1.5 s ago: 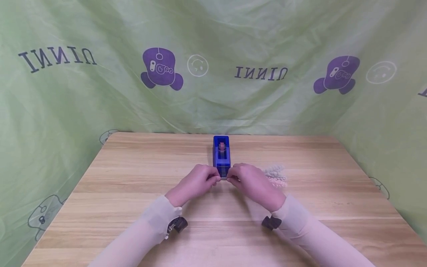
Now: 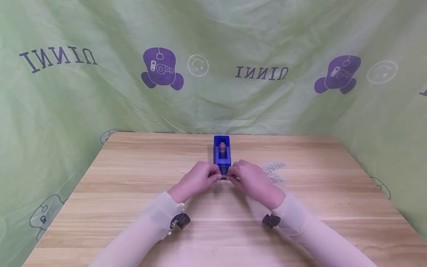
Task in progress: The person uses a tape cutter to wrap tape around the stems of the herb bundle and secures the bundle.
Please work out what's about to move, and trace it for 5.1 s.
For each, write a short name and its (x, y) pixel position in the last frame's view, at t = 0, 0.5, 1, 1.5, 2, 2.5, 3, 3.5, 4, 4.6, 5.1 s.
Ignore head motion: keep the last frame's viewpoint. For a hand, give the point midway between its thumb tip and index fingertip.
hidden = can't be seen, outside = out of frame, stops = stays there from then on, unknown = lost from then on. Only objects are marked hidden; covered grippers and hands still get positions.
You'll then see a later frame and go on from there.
left hand: (221, 179) (220, 178) (220, 179) (221, 177) (221, 177) (220, 173) (219, 164) stops

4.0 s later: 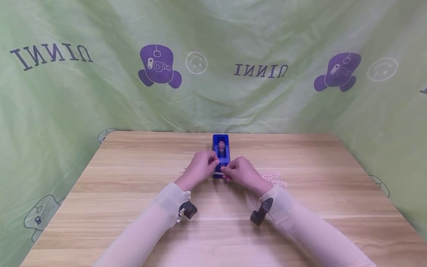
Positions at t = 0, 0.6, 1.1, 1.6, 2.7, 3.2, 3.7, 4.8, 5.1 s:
pink and gray herb bundle: (271, 179) (270, 179) (270, 178) (268, 171) (271, 170) (271, 169) (273, 170) (271, 168) (271, 165)
left hand: (218, 164) (218, 164) (218, 165) (217, 163) (218, 177) stops

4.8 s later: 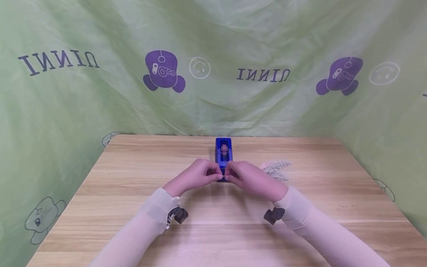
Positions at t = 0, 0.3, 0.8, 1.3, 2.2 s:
pink and gray herb bundle: (274, 171) (274, 168) (276, 171) (275, 173) (283, 176)
right hand: (227, 179) (225, 179) (225, 179) (227, 180) (236, 185)

